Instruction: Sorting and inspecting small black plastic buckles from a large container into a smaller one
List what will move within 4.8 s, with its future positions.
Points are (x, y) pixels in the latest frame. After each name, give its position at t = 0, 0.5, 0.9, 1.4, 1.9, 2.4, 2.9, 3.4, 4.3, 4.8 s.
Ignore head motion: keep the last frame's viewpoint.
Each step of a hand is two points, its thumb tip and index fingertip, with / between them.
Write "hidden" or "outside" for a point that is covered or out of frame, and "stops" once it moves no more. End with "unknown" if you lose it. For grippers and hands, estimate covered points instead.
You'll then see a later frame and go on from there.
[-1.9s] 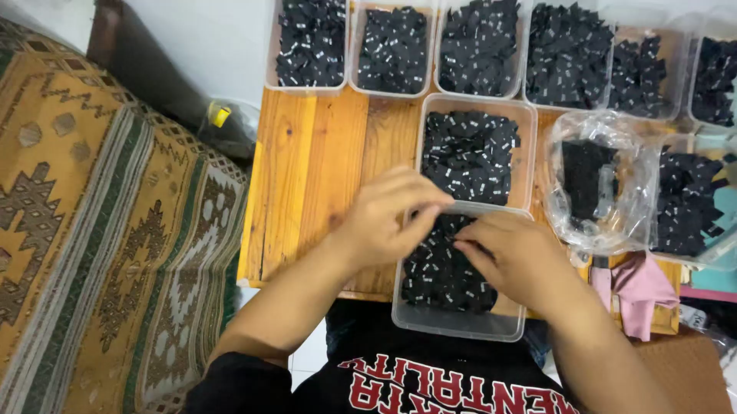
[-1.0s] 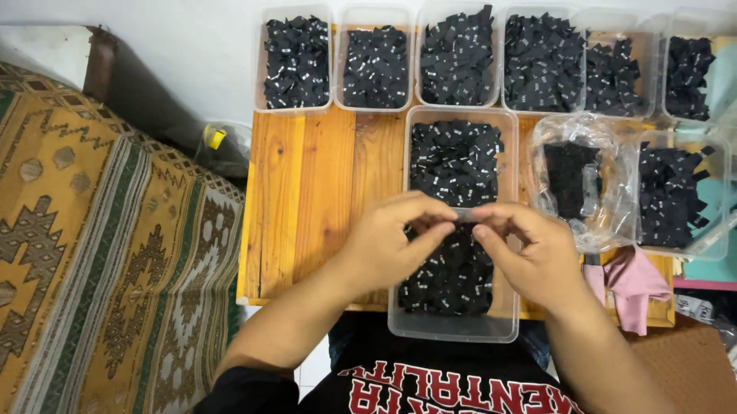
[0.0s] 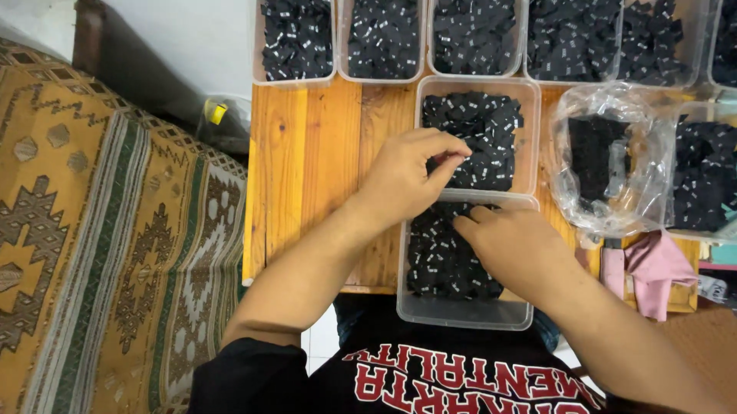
small black printed tag: hidden hidden (468, 214) (478, 182) hidden hidden hidden hidden hidden hidden
left hand: (463, 156)/(469, 154) (460, 156)/(468, 151) (457, 156)/(469, 153) (476, 177)/(475, 178) (462, 158)/(465, 154) (465, 162)/(469, 155) (472, 194)/(461, 194) (451, 155)/(462, 143) (472, 209)/(458, 205) (469, 192)/(470, 183)
right hand: (482, 232)/(469, 228) (463, 236)/(467, 231) (473, 227)/(466, 217) (481, 195)/(488, 161) (457, 236)/(455, 223) (458, 235)/(465, 230) (482, 201)/(483, 195) (466, 237)/(465, 221) (468, 219)/(471, 216) (473, 211)/(476, 210)

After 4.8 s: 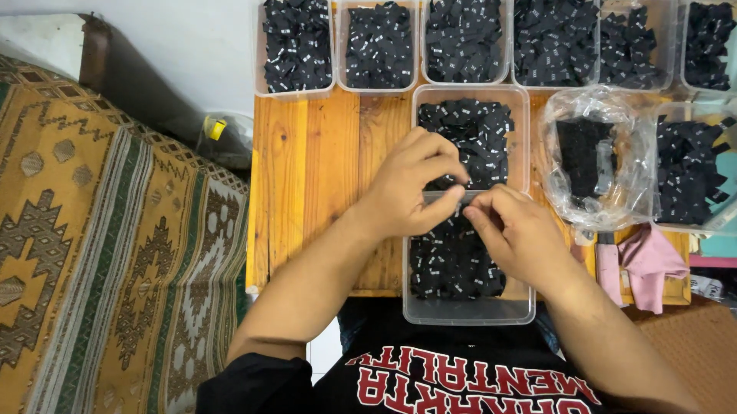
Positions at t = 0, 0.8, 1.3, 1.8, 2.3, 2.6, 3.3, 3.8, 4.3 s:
small black printed tag: (461, 209) (467, 204) (471, 202) (471, 197) hidden hidden hidden hidden hidden
small black printed tag: hidden hidden hidden hidden hidden hidden (464, 204) (455, 166) hidden
left hand: (466, 189)/(466, 181) (470, 204)/(454, 198) (457, 170)/(456, 164) (469, 193)/(456, 193) (450, 160)/(457, 154) (453, 167)/(457, 164) (462, 206)/(473, 203) (453, 167)/(455, 164) (439, 157)/(454, 143)
right hand: (470, 211)/(473, 210) (476, 205)/(480, 209) (477, 203)/(479, 207) (482, 198)/(478, 200) (463, 231)/(456, 224) (459, 225)/(463, 220) (466, 213)/(470, 204) (459, 217)/(458, 208) (462, 233)/(467, 223)

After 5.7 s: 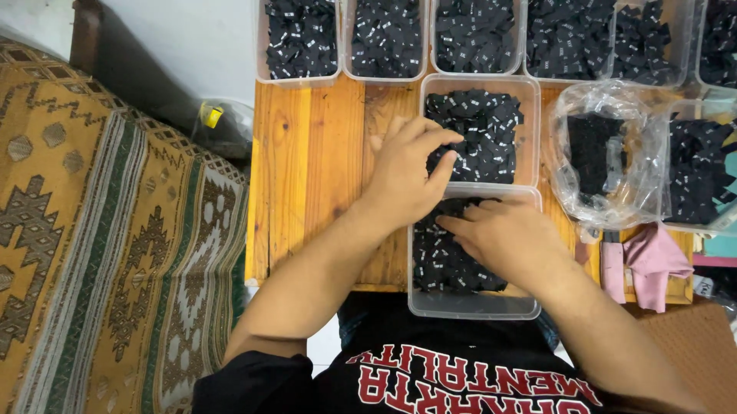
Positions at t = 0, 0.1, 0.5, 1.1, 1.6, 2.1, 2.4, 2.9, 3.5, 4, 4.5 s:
small black printed tag: hidden hidden hidden (472, 207) (461, 207) (465, 200) (467, 158) hidden hidden hidden hidden
small black printed tag: hidden hidden hidden hidden hidden hidden hidden hidden (463, 206) (478, 195) (486, 189)
left hand: (452, 155)/(460, 143) (455, 158)/(461, 146) (470, 181)/(465, 179) (476, 213)/(469, 203) (468, 169)/(470, 159) (468, 202)/(459, 198) (463, 164)/(462, 166) (446, 155)/(470, 143) (461, 219)/(452, 205) (465, 165)/(469, 171) (480, 194)/(481, 188)
right hand: (459, 238)/(449, 227) (458, 233)/(456, 228) (458, 226)/(465, 217) (463, 218)/(477, 214) (462, 214)/(470, 214) (467, 208)/(475, 207) (462, 210)/(471, 209) (455, 251)/(461, 238) (470, 213)/(470, 206) (482, 199)/(482, 197) (496, 187)/(492, 184)

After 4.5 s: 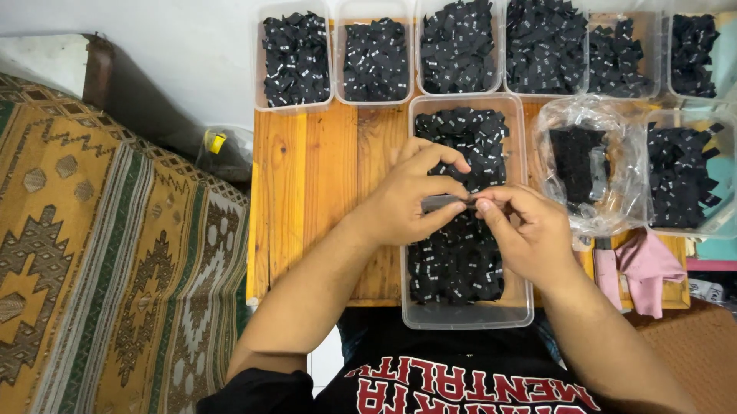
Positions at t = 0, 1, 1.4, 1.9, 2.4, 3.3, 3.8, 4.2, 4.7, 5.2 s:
small black printed tag: hidden hidden hidden (455, 204) (449, 184) hidden hidden hidden hidden hidden
small black printed tag: hidden hidden hidden hidden hidden hidden hidden (439, 229) (457, 200) (472, 200)
left hand: (465, 208)/(466, 202) (448, 179)/(448, 176) (444, 182)/(446, 178) (456, 214)/(451, 205) (446, 185)/(444, 185) (446, 179)/(449, 170) (445, 179)/(451, 154) (450, 191)/(445, 192) (457, 208)/(446, 204) (450, 188)/(443, 190)
right hand: (481, 200)/(478, 198) (451, 269)/(460, 260) (449, 246)/(460, 246) (463, 210)/(455, 207) (461, 214)/(460, 209) (445, 231)/(449, 226) (453, 258)/(454, 247) (442, 235)/(443, 228) (464, 207)/(462, 200) (469, 205)/(469, 195)

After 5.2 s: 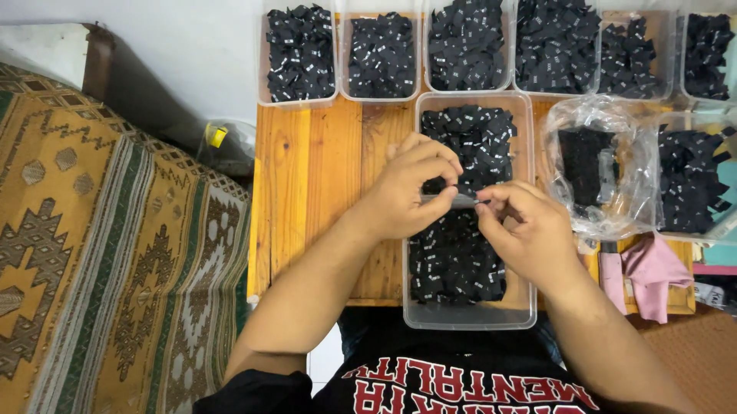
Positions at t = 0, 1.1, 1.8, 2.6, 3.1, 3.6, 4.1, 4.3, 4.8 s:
small black printed tag: hidden hidden hidden hidden hidden hidden hidden (458, 216) (470, 203)
left hand: (459, 189)/(452, 191) (470, 201)/(467, 185) (465, 199)/(465, 192) (467, 205)/(475, 185) (457, 174)/(452, 173) (447, 168)/(459, 142) (443, 172)/(455, 156) (448, 180)/(453, 173) (463, 205)/(457, 200)
right hand: (476, 206)/(478, 197) (479, 203)/(485, 199) (478, 203)/(484, 200) (481, 208)/(485, 187) (494, 196)/(501, 177) (490, 206)/(491, 195) (464, 234)/(463, 225) (457, 225)/(448, 207) (476, 212)/(493, 203)

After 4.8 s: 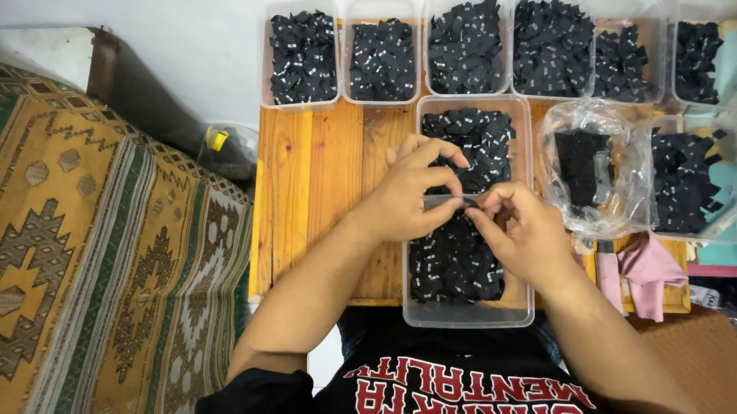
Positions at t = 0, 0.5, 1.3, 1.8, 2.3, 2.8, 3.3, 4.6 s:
small black printed tag: hidden hidden hidden (459, 220) (461, 198) hidden hidden hidden
left hand: (462, 205)/(456, 200) (470, 220)/(455, 206) (454, 181)/(469, 159) (448, 184)/(452, 183) (454, 198)/(449, 193) (448, 177)/(457, 164) (445, 174)/(452, 168) (446, 173)/(456, 157)
right hand: (474, 212)/(491, 204) (480, 204)/(486, 193) (462, 232)/(453, 219) (468, 229)/(464, 219) (469, 207)/(485, 203) (460, 264)/(455, 247) (450, 253)/(455, 245) (473, 249)/(464, 241)

